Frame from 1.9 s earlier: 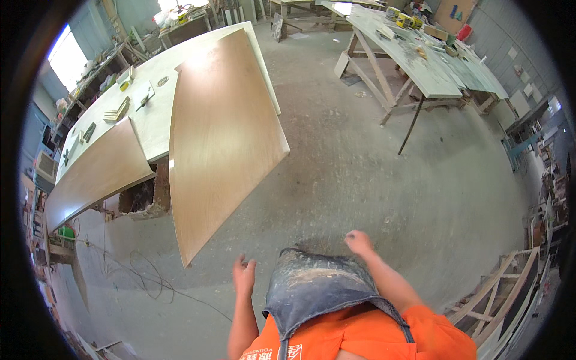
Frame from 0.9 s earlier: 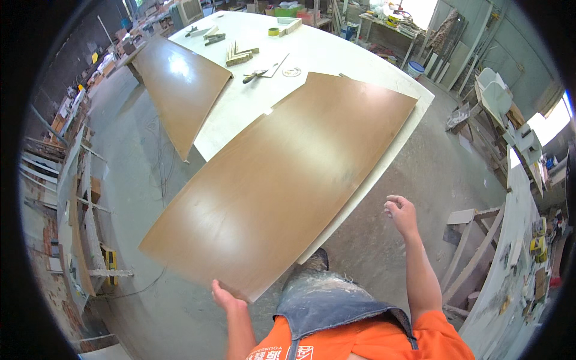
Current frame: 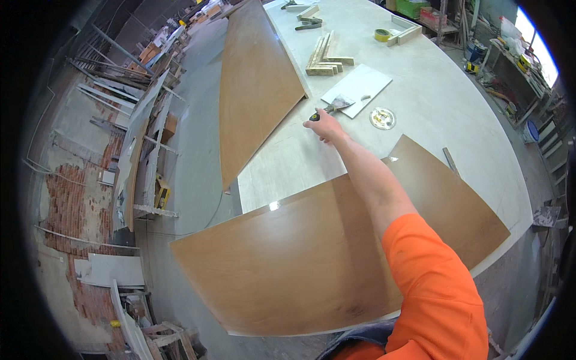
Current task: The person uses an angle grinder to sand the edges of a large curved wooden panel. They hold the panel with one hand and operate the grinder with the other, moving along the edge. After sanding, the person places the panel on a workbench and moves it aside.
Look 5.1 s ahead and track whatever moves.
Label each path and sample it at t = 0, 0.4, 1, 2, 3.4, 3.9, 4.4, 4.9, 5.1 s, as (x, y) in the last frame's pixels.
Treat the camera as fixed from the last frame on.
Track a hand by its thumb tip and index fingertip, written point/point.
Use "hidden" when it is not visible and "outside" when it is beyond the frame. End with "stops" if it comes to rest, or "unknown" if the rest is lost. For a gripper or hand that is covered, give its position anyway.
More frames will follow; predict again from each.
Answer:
large glossy wooden panel with corner tab: (333, 252) (340, 248) (344, 249) (319, 255) (329, 258) (327, 256) (326, 246) (329, 240) (329, 241)
putty knife with black and yellow handle: (328, 110) (343, 95) (397, 95) stops
left hand: (258, 349)/(258, 349) (270, 346)/(270, 347) (263, 345)/(270, 341) (204, 302)/(214, 291) (236, 203)/(251, 204) (241, 199)/(252, 199) (240, 198)/(245, 194) (243, 197)/(245, 190) (244, 196)/(244, 187)
right hand: (305, 127)/(318, 111) (342, 86)/(339, 92) (420, 138)/(426, 143) (470, 192)/(472, 205) outside outside outside stops

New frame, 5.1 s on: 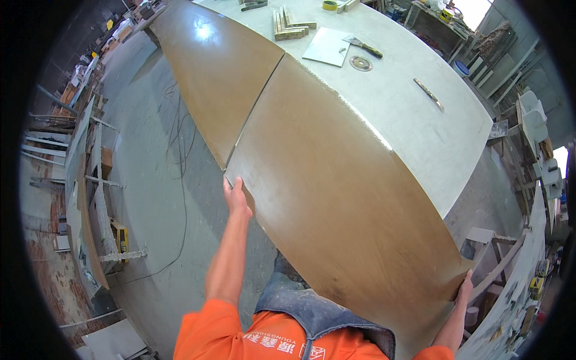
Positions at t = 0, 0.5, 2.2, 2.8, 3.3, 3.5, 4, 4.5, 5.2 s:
large glossy wooden panel with corner tab: (335, 198) (336, 195) (339, 194) (343, 192) (342, 191) (343, 192) (321, 188) (318, 187) (328, 181)
left hand: (239, 176)/(232, 169) (239, 175)/(230, 169) (239, 176)/(230, 169) (242, 176)/(235, 169) (243, 171)/(243, 165) (247, 173)/(255, 168) (256, 166)/(265, 162) (252, 171)/(267, 167) (254, 173)/(271, 168)
right hand: (471, 270)/(462, 273) (470, 270)/(462, 274) (471, 270)/(462, 273) (472, 268)/(465, 273) (457, 272)/(466, 274) (415, 275)/(431, 271) (344, 290)/(364, 274) (343, 298)/(363, 280) (335, 297)/(358, 284)

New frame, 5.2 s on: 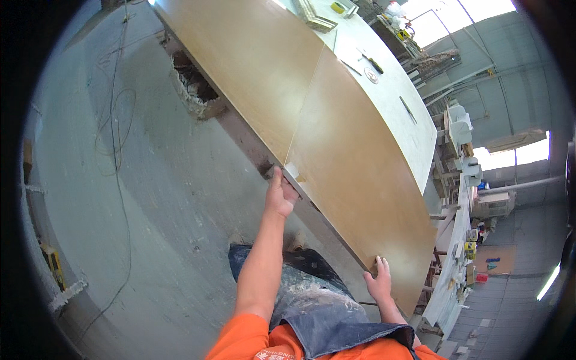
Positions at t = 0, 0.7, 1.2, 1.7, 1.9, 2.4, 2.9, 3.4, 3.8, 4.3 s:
large glossy wooden panel with corner tab: (360, 175) (360, 181) (343, 188) (343, 185) (344, 186) (357, 181) (357, 176) (356, 171) (355, 166) (350, 168)
left hand: (275, 167)/(291, 161) (282, 173)/(269, 167) (266, 173)/(253, 162) (264, 176)/(254, 166) (263, 172)/(253, 163) (240, 113)/(238, 119) (278, 157)/(293, 154) (264, 159)/(277, 154) (278, 170)/(289, 168) (287, 158)/(281, 158)
right hand: (366, 273)/(379, 257) (396, 268)/(404, 262) (419, 258)/(419, 262) (422, 255)/(415, 259) (419, 253)/(416, 259) (390, 235)/(401, 228) (379, 232)/(391, 218) unknown

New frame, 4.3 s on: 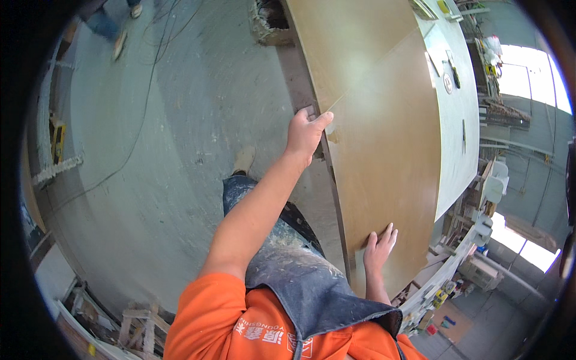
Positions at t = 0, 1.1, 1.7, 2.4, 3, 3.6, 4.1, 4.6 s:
large glossy wooden panel with corner tab: (385, 157) (393, 156) (389, 156) (390, 157) (394, 155) (363, 197) (374, 192) (377, 178)
left hand: (330, 114)/(322, 111) (316, 126)/(312, 129) (316, 137)/(311, 137) (317, 133)/(309, 125) (313, 133)/(303, 132) (297, 110)/(302, 116) (299, 135)/(296, 136) (310, 151)/(303, 150)
right hand: (373, 235)/(392, 225) (308, 196)/(307, 184) (301, 203)/(306, 198) (301, 204)/(305, 198) (294, 202)/(299, 195) (412, 247)/(415, 247) (408, 266)/(399, 265) (410, 263)/(402, 262)

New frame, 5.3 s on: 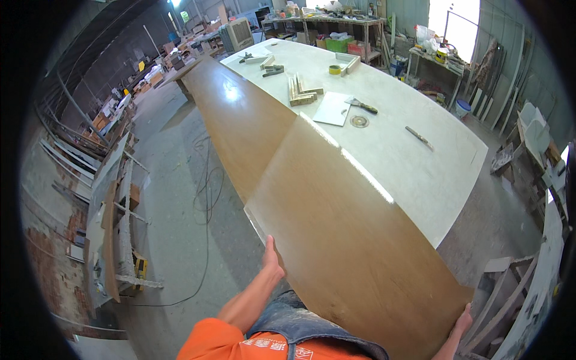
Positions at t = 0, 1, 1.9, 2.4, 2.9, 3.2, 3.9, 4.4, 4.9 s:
large glossy wooden panel with corner tab: (347, 234) (221, 198) (133, 170) (134, 189) (127, 178) (123, 162) (133, 119) (133, 110) (134, 104)
left hand: (270, 235)/(284, 238) (180, 231)/(203, 223) (112, 184)/(124, 177) unknown
right hand: (469, 301)/(463, 310) outside (225, 247)/(253, 254) (176, 179)/(188, 183) (182, 127)/(188, 128) (173, 102)/(173, 104) (154, 86)/(154, 90) (146, 91)/(146, 95) (150, 84)/(149, 87)

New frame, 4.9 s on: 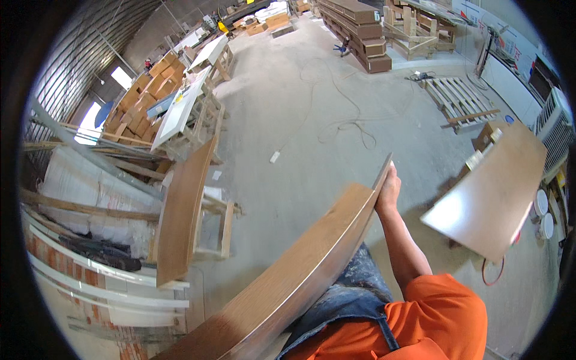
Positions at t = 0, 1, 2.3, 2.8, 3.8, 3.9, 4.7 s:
large glossy wooden panel with corner tab: (284, 292) (293, 76) (359, 11) (372, 34) (361, 20) stops
right hand: (392, 161)/(377, 174) (398, 51)/(391, 53) (417, 33)/(419, 42) (415, 33)/(417, 42) (409, 31)/(411, 39) (409, 31)/(411, 38) (400, 24)/(403, 32)

